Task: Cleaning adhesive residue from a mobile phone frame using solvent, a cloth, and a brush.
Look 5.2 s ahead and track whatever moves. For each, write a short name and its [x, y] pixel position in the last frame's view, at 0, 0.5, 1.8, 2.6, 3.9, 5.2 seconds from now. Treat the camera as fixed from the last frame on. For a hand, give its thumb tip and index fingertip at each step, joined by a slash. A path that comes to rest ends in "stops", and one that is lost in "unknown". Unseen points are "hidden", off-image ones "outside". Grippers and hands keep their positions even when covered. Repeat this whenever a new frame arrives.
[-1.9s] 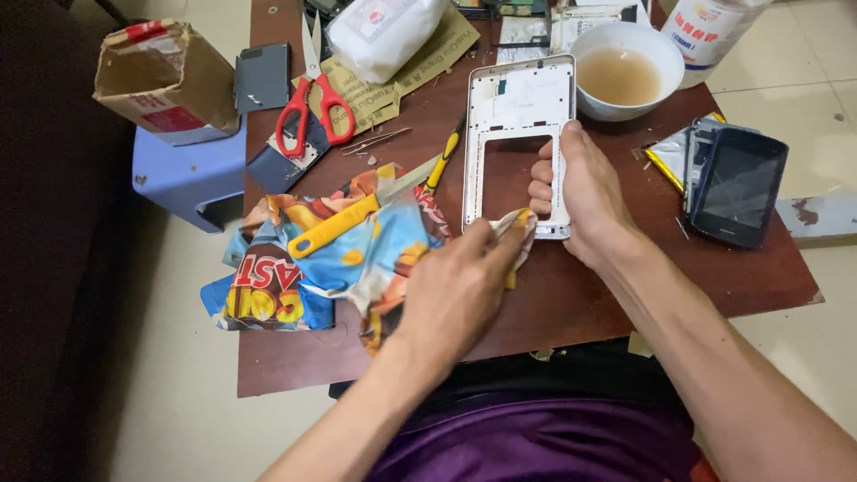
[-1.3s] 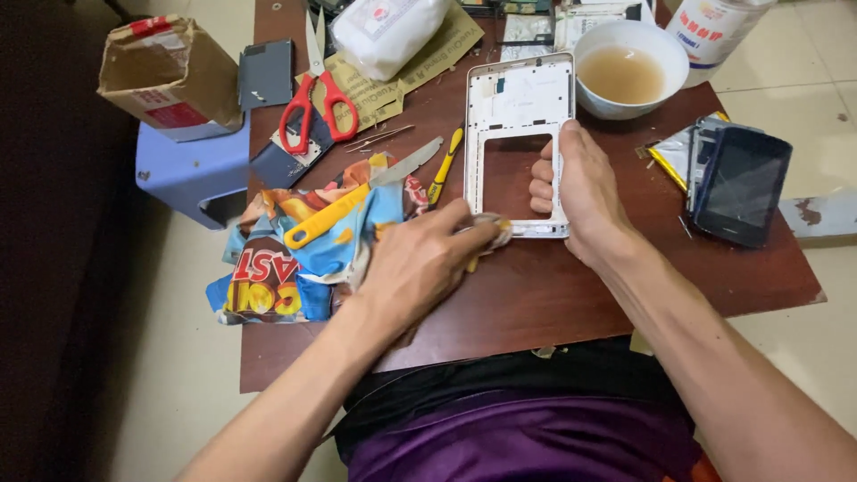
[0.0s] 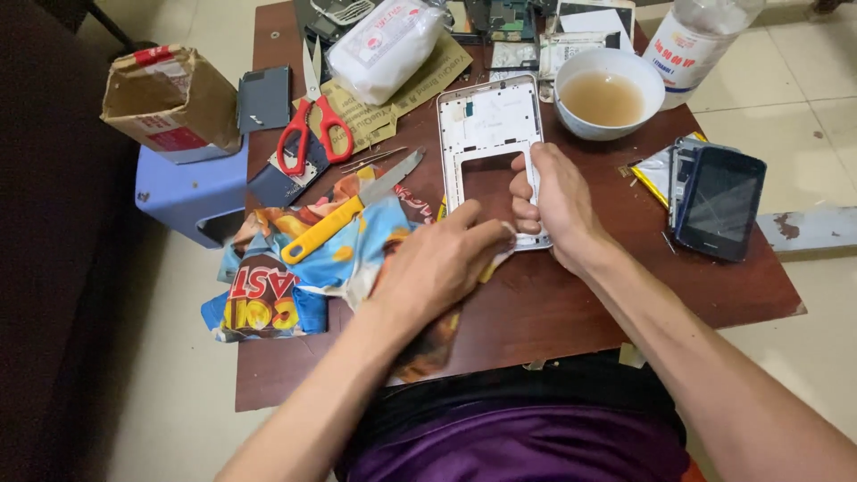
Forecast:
white phone frame: [493, 153] [490, 153] [493, 155] [491, 161] [491, 133] [499, 161]
colorful printed cloth: [335, 268] [334, 266] [338, 272] [344, 272] [354, 282] [339, 273]
left hand: [498, 245]/[503, 243] [482, 256]/[494, 250] [489, 246]/[491, 240] [517, 253]/[526, 242] [512, 170]/[519, 169] [459, 158]/[455, 127]
right hand: [537, 146]/[516, 165] [532, 151]/[515, 167] [541, 139]/[518, 180] [547, 149]/[518, 170] [539, 162]/[511, 175] [516, 156]/[501, 158]

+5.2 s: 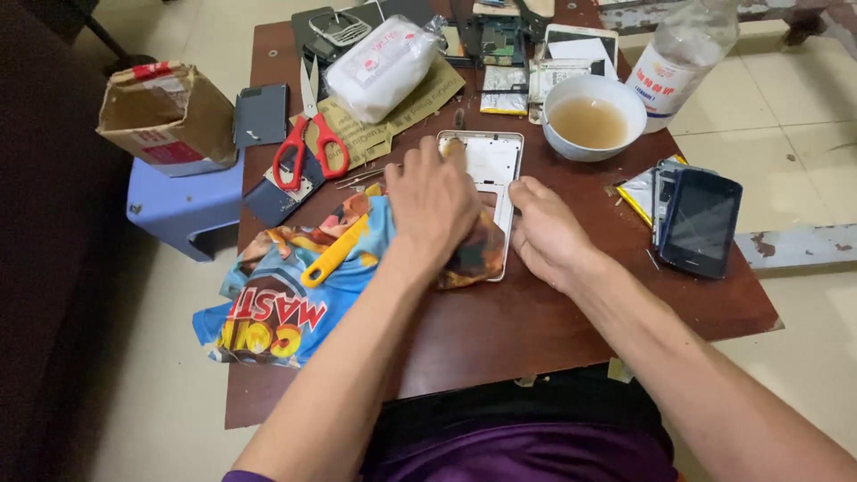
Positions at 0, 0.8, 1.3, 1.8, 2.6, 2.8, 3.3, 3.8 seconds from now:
white phone frame: [493, 181] [494, 186] [482, 195] [475, 202] [476, 200] [475, 201] [480, 196] [479, 193]
colorful printed cloth: [335, 288] [328, 291] [320, 288] [322, 294] [315, 314] [320, 324] [320, 330] [323, 322]
left hand: [455, 177]/[450, 147] [474, 193]/[483, 164] [439, 189]/[435, 156] [440, 231]/[428, 194] [447, 291]/[444, 258] [446, 265]/[436, 225] [451, 267]/[441, 231] [444, 247]/[435, 217]
right hand: [510, 176]/[495, 177] [502, 176]/[502, 180] stops

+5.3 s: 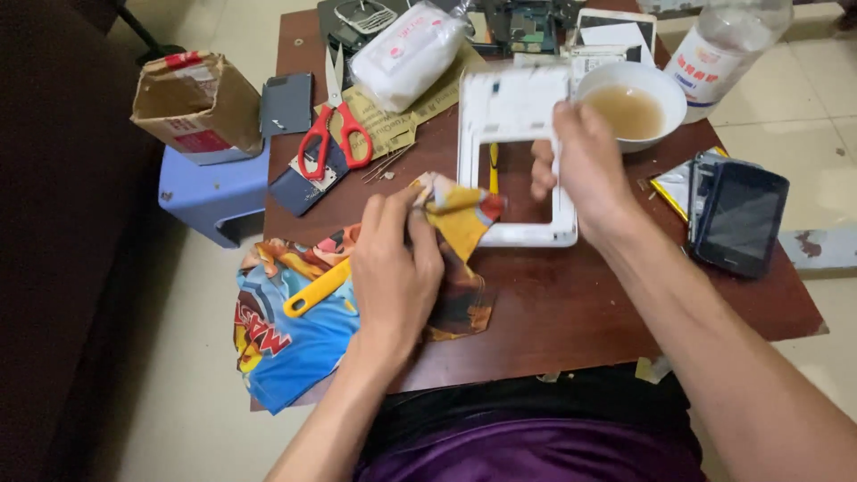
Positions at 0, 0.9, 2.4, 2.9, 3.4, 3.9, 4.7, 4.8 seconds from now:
white phone frame: [514, 141] [546, 143] [520, 177] [523, 161] stops
colorful printed cloth: [332, 311] [319, 279] [344, 301] [345, 288] [343, 285] [341, 275] [355, 268] [390, 287]
thin yellow-and-black-handled brush: [493, 158] [476, 113] [457, 111] stops
left hand: [417, 217]/[425, 187] [499, 193]/[502, 155] [489, 283]/[494, 264] [491, 221]/[491, 212] [487, 239]/[486, 228] [490, 241]/[491, 231] [517, 242]/[518, 234] [487, 240]/[488, 232]
right hand: [566, 101]/[548, 115] [601, 115]/[591, 124] [549, 158]/[543, 169] [550, 140]/[542, 156] [550, 139]/[544, 157] [550, 140]/[546, 156] [548, 144]/[544, 166] [547, 144]/[541, 166]

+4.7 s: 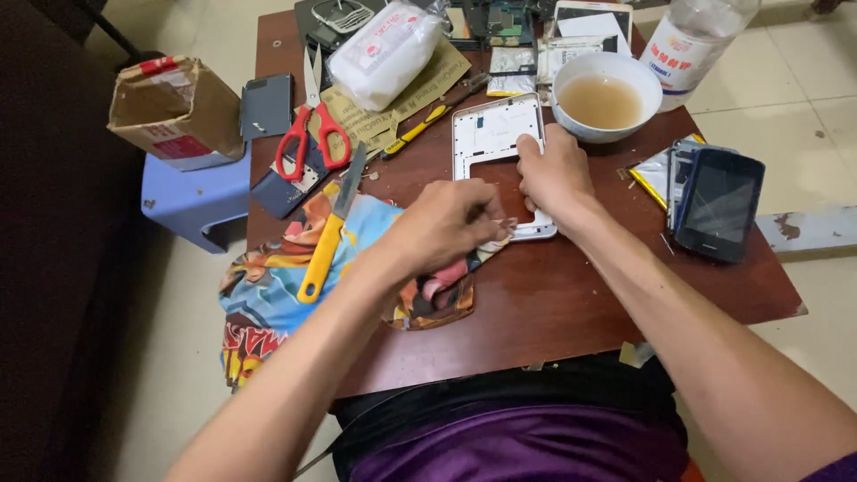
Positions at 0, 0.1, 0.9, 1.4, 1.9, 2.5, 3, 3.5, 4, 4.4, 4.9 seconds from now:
colorful printed cloth: [341, 268] [378, 286] [370, 285] [338, 267] [338, 272] [344, 273] [344, 275] [337, 280] [336, 275] [337, 276] [324, 286]
left hand: [498, 235]/[498, 228] [469, 235]/[470, 227] [453, 230]/[450, 217] [460, 231]/[464, 218] [481, 237]/[493, 235] [508, 236]/[521, 223] [507, 240]/[515, 227] [478, 238]/[476, 247] [477, 236]/[474, 246] [488, 238]/[488, 246] [438, 232]/[437, 222]

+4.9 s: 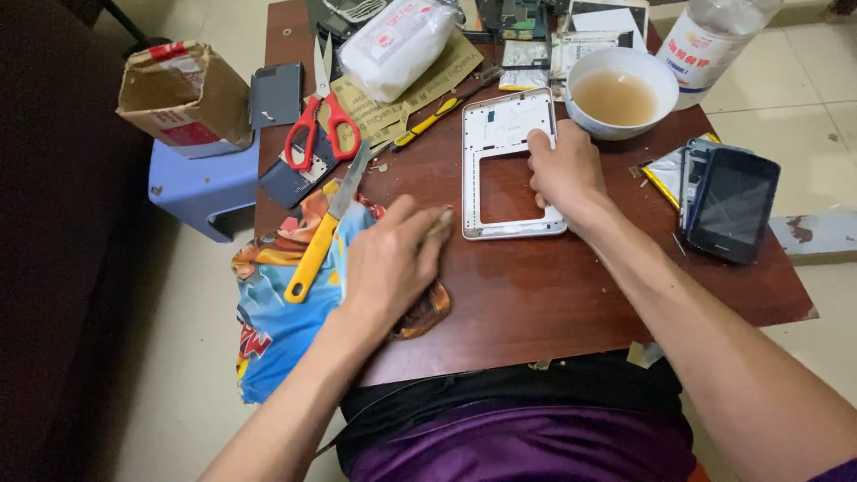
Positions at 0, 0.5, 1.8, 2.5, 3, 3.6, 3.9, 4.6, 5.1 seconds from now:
colorful printed cloth: [328, 281] [335, 291] [339, 278] [342, 275] [345, 272] [345, 283] [344, 282] stops
left hand: [445, 228]/[445, 219] [460, 243]/[462, 240] [464, 195]/[451, 211] [463, 168]/[453, 181] [462, 177]/[453, 187] [484, 213]/[473, 205] [481, 211]/[473, 213] [476, 166]/[471, 172] [475, 179]/[471, 179]

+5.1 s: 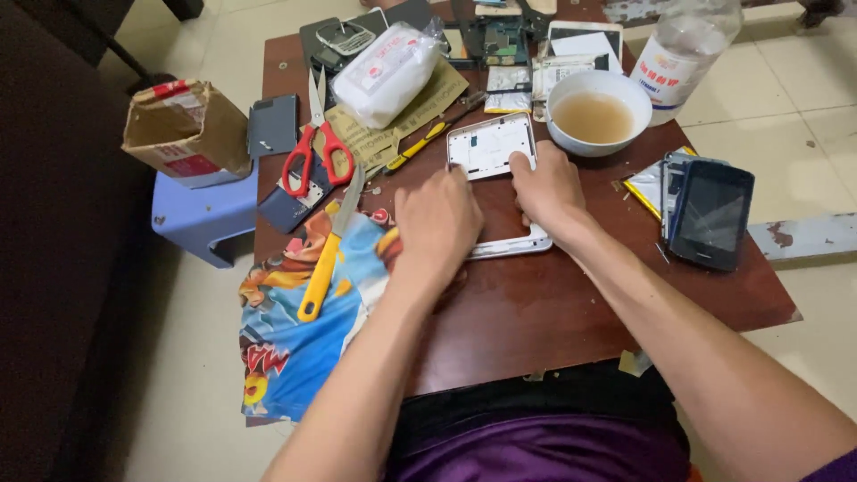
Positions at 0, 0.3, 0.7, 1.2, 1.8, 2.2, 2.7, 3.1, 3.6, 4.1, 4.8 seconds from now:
white phone frame: [494, 174] [495, 174] [504, 165] [494, 186] [492, 173] [507, 234] [489, 233] [494, 232] [525, 213] [524, 197] [530, 192]
colorful printed cloth: [335, 297] [338, 302] [333, 305] [323, 309] [322, 310] [324, 311] [331, 308] [340, 296] [349, 290] [372, 281] [372, 281]
yellow-handled knife: [333, 240] [333, 240] [333, 240] [333, 240] [333, 240] [333, 240] [333, 240] [333, 240] [333, 240] [312, 288] [352, 242]
left hand: [463, 198]/[459, 199] [462, 212]/[459, 209] [448, 240]/[459, 254] [397, 216]/[412, 211] [395, 219]/[401, 205] [403, 219]/[411, 210] [436, 220]/[444, 219] [469, 195]/[475, 186] [502, 197]/[512, 200] [392, 180]/[384, 174] [347, 191]/[338, 192]
right hand: [519, 160]/[522, 174] [517, 159]/[522, 174] [524, 138]/[517, 150] [472, 212]/[464, 199] [510, 156]/[501, 152] [531, 210]/[530, 210] [447, 254]/[502, 194] [452, 258]/[502, 193] [489, 278]/[538, 197] [506, 236]/[540, 193] [503, 211]/[505, 224]

